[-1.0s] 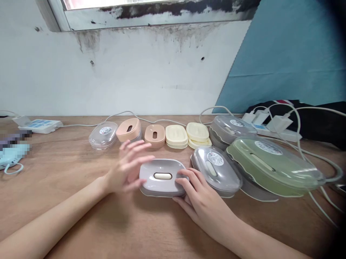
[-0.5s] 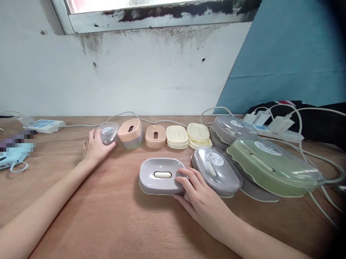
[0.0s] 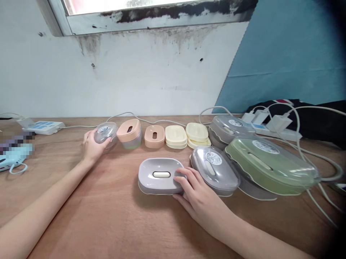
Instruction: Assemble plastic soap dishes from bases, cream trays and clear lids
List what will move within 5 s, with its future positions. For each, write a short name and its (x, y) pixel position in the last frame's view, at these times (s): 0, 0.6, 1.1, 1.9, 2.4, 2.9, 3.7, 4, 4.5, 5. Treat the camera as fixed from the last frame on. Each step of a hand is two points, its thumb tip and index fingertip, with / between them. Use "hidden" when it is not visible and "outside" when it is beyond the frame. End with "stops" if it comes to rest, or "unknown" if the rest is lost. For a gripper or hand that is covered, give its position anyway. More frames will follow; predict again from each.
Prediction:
gray soap dish with cream insert: (161, 176) (161, 177) (161, 177) (161, 176) (162, 179) (163, 178) (164, 179) (163, 178) (161, 181) (177, 171)
clear lid with sticker: (105, 133) (106, 133) (106, 132) (122, 131) (162, 175) (163, 174) (164, 174) (164, 173) (162, 177) (177, 165)
left hand: (110, 138)/(99, 130) (112, 139)/(103, 131) (113, 140)/(101, 130) (127, 145)/(116, 127) (150, 201)/(160, 167) (154, 194)/(166, 169) (150, 194)/(166, 175) (152, 194)/(165, 174) (148, 190)/(164, 170) (148, 178)/(150, 148)
right hand: (178, 191)/(175, 183) (179, 190)/(174, 184) (178, 190)/(174, 184) (179, 191)/(174, 184) (178, 190)/(172, 167) (178, 189)/(173, 171) (178, 188)/(173, 174) (177, 191)/(170, 172) (174, 199)/(163, 167) (184, 189)/(182, 159)

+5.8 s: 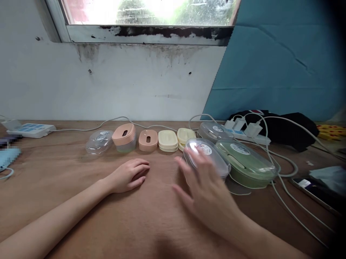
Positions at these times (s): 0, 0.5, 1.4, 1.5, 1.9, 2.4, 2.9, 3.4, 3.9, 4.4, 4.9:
cream tray: (186, 135) (186, 135) (186, 135) (186, 135) (187, 133) (175, 132) (154, 173) stops
left hand: (144, 177)/(151, 169) (155, 190)/(156, 168) (149, 172)/(154, 165) (155, 160)/(160, 155) (185, 141)/(185, 141) (165, 144)/(165, 144) (139, 184)/(145, 169) (143, 190)/(149, 160) (149, 149)/(150, 141) (154, 148)/(150, 143) (139, 162)/(144, 150)
right hand: (175, 183)/(176, 159) (157, 195)/(154, 171) (159, 193)/(153, 176) (159, 193)/(152, 180) (160, 193)/(155, 183) (162, 194)/(156, 189) (166, 186)/(160, 180) stops

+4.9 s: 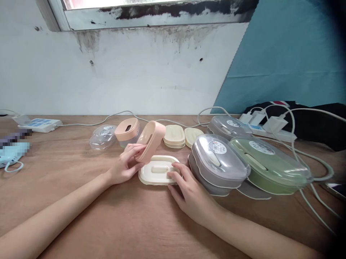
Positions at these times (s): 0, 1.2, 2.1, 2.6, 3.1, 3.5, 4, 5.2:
cream tray: (159, 170) (162, 180) (160, 165) stops
pink slotted soap dish base: (150, 142) (162, 167) (161, 165) (160, 166) (159, 166) (159, 165) (159, 168) (159, 169)
clear lid with sticker: (103, 135) (103, 135) (103, 135) (105, 133) (104, 132) (149, 149) (159, 162) (159, 165)
left hand: (143, 160)/(148, 146) (153, 188)/(163, 173) (152, 182)/(158, 155) (110, 139)/(101, 124) (110, 133)/(104, 127) (142, 166)/(145, 143) (148, 178)/(157, 156) (149, 182)/(158, 166)
right hand: (173, 184)/(167, 178) (175, 184)/(170, 167) (174, 185)/(166, 164) unknown

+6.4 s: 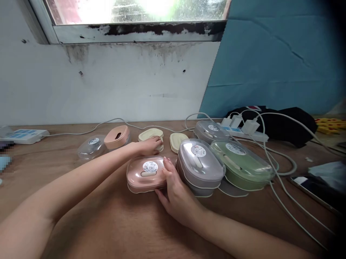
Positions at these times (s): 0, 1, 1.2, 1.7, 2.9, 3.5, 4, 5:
pink slotted soap dish base: (148, 177) (149, 177) (147, 177) (171, 125) hidden (181, 141) stops
clear lid with sticker: (148, 171) (149, 171) (148, 171) (172, 116) hidden (182, 136) stops
stack of cream trays: (151, 139) (143, 140) stops
cream tray: (178, 142) (166, 142) (164, 142) (164, 142) (164, 142) (164, 142) (164, 142) (160, 151)
right hand: (162, 187)/(159, 168) (165, 188)/(159, 166) (159, 208)/(147, 195) (147, 239)/(138, 225) (149, 232)/(139, 216) (157, 198)/(152, 176) unknown

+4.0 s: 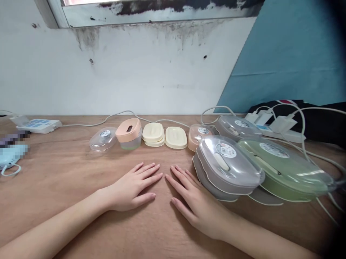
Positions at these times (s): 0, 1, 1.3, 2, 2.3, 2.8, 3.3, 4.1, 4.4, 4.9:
cream tray: (176, 137) (174, 147) (165, 175) (162, 171) (162, 169) (162, 168) (161, 169) (167, 179) (163, 167) (163, 167)
pink slotted soap dish base: (129, 129) (129, 129) (129, 129) (129, 129) (129, 129) (129, 130) (141, 138) (159, 163) (163, 167) (163, 168)
left hand: (155, 197)/(166, 174) (174, 157)/(177, 155) (163, 189)/(160, 161) (152, 187)/(158, 153) (146, 162)/(149, 143) (136, 138)/(130, 133) (141, 156)/(139, 143) (150, 184)/(157, 156) (149, 184)/(161, 158) (152, 186)/(161, 154)

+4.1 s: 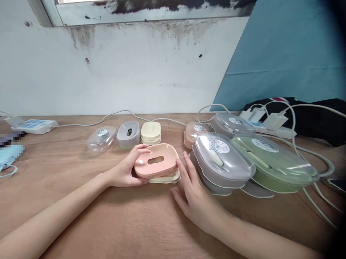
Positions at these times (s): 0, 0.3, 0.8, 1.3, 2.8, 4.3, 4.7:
cream tray: (164, 176) (160, 165) (160, 164) (159, 164) (159, 164) (153, 165) (154, 166)
pink slotted soap dish base: (156, 160) (160, 164) (160, 165) (159, 165) (159, 166) (153, 168) (154, 168)
clear lid with sticker: (101, 137) (101, 137) (101, 137) (103, 137) (108, 132) (153, 161) (154, 161)
left hand: (147, 181)/(154, 154) (146, 182)/(158, 155) (150, 183)/(157, 152) (108, 135)/(93, 128) (115, 138)/(99, 127) (143, 176)/(153, 153) (143, 177)/(154, 154)
right hand: (179, 186)/(176, 158) (177, 190)/(168, 167) (177, 188)/(171, 163) stops

